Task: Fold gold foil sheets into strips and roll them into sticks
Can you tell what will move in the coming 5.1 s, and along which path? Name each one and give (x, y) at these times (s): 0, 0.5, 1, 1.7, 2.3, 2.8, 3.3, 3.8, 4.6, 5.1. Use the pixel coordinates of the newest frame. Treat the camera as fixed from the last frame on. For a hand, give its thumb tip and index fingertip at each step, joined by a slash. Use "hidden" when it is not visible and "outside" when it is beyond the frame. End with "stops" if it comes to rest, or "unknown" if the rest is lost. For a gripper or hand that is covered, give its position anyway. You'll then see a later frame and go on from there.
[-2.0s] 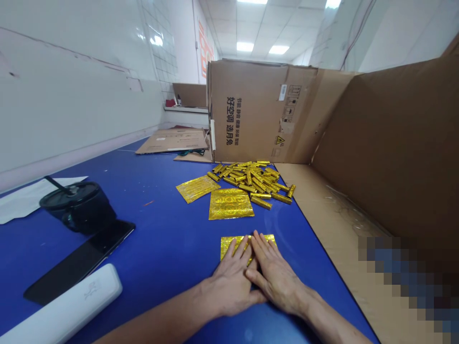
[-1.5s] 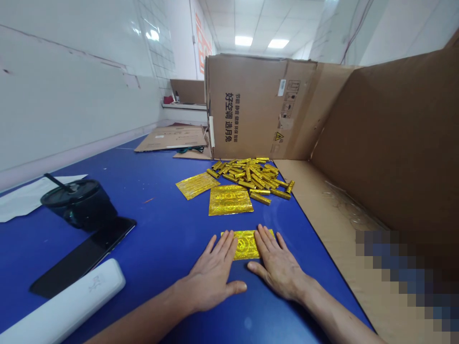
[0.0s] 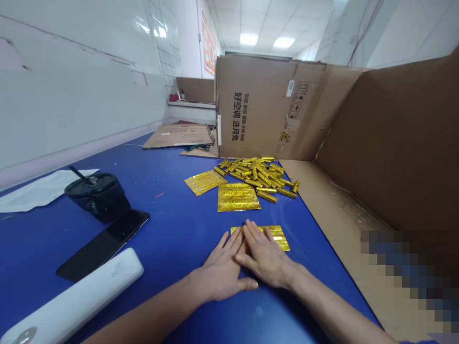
gold foil sheet with tan paper backing: (260, 239) (254, 239) (255, 239) (261, 237) (256, 232) (256, 229) (260, 232) (259, 235) stops
left hand: (258, 286)/(254, 237) (256, 282)/(249, 238) (268, 278)/(265, 272) (258, 271)/(256, 257) (256, 268)/(257, 248) (238, 243)/(244, 246) (239, 239)/(241, 240) (240, 239)/(239, 239) (239, 240)/(237, 238) (236, 238)/(239, 232)
right hand: (239, 256)/(243, 226) (266, 258)/(265, 228) (269, 246)/(265, 229) (286, 223)/(289, 224) (274, 260)/(269, 253) (274, 255)/(271, 247) (276, 242)/(274, 251) (278, 247)/(276, 250) stops

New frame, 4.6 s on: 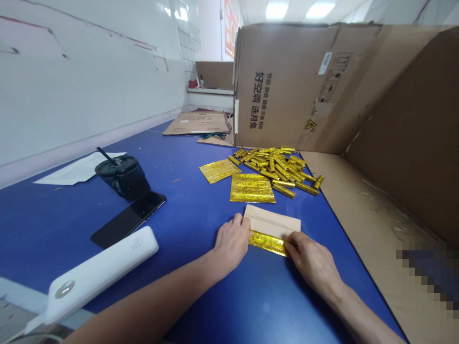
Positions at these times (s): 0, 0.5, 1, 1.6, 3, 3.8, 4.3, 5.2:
gold foil sheet with tan paper backing: (271, 231) (271, 232) (268, 230) (268, 229) (276, 238) (274, 240) (273, 241) (281, 240)
left hand: (249, 232)/(248, 229) (247, 229)/(250, 224) (281, 289)/(278, 252) (284, 300)/(279, 252) (274, 246)/(262, 221) (272, 248)/(271, 222) (273, 253)/(271, 222) (274, 239)/(269, 214)
right hand: (291, 244)/(289, 248) (290, 243)/(288, 248) (291, 242)/(288, 246) (288, 249)/(278, 246) (257, 332)/(250, 275) (281, 255)/(272, 233) (280, 260)/(269, 234) (261, 313)/(264, 268)

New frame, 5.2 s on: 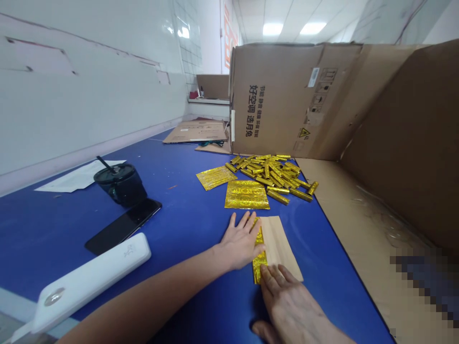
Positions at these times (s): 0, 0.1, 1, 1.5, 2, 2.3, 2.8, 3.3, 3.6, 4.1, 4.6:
gold foil sheet with tan paper backing: (273, 247) (273, 248) (278, 255) (272, 279) (274, 264) (272, 251) (270, 251) (268, 250) (268, 252) (269, 245) (268, 245)
left hand: (266, 246)/(262, 221) (269, 245)/(260, 220) (266, 246)/(260, 243) (264, 259)/(259, 253) (257, 255)/(253, 254) (250, 236)/(246, 235) (249, 234)/(251, 227) (256, 248)/(263, 242) (259, 281)/(262, 248) (254, 254)/(250, 255) (253, 242)/(252, 246)
right hand: (251, 324)/(256, 276) (250, 324)/(254, 277) outside/(237, 297) (287, 241)/(289, 252) (292, 236)/(295, 247) (294, 233)/(297, 246) (290, 238)/(294, 245) (268, 260)/(265, 244) (287, 292)/(280, 245) (293, 266)/(293, 270) (289, 251)/(289, 261)

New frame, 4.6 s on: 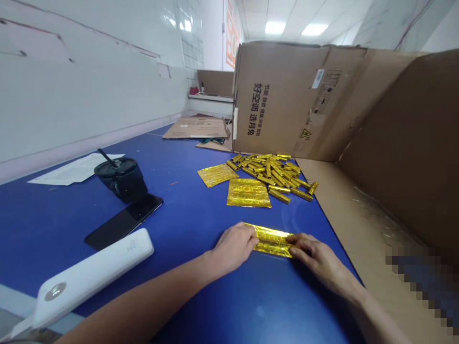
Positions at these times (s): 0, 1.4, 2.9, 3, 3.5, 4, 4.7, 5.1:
left hand: (257, 239)/(255, 243) (264, 264)/(265, 257) (280, 305)/(279, 263) (279, 305)/(280, 262) (280, 306)/(280, 265) (282, 310)/(280, 266) (289, 330)/(281, 266) (288, 332)/(280, 268)
right hand: (292, 248)/(292, 258) (291, 244)/(281, 239) (295, 249)/(284, 243) (295, 248)/(284, 241) (296, 244)/(286, 232) (275, 265)/(276, 235) (294, 233)/(295, 238) (292, 233)/(293, 232)

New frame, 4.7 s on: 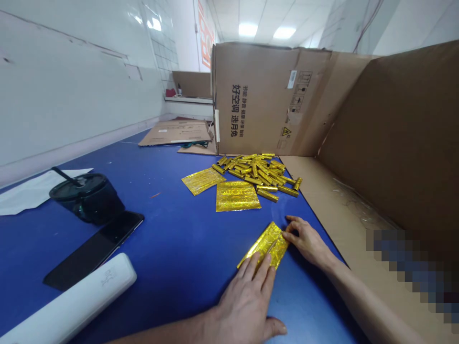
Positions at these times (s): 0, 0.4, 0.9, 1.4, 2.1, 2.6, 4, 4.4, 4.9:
left hand: (291, 335)/(277, 268) (290, 338)/(276, 270) outside/(279, 275) outside/(280, 275) outside/(280, 275) outside/(285, 274) outside/(280, 282) outside/(280, 282) outside/(282, 282)
right hand: (285, 232)/(287, 237) (283, 232)/(285, 231) (274, 229)/(277, 215) (276, 264)/(264, 245) (268, 242)/(264, 218) (265, 233)/(267, 209) (272, 267)/(260, 238) stops

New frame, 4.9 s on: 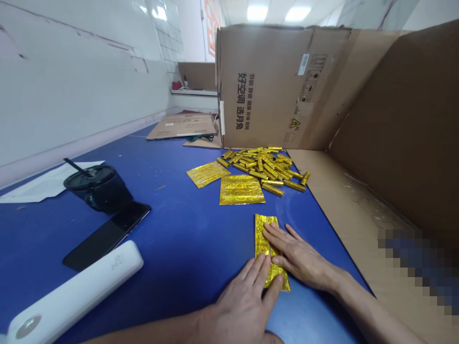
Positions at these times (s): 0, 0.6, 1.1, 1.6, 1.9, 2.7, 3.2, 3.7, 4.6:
left hand: outside/(283, 276) outside/(284, 280) outside/(285, 280) outside/(287, 280) outside/(285, 277) outside/(283, 278) outside/(283, 277) outside/(286, 273) (285, 335)/(296, 288)
right hand: (273, 260)/(262, 233) (273, 254)/(268, 222) (275, 266)/(264, 231) unknown

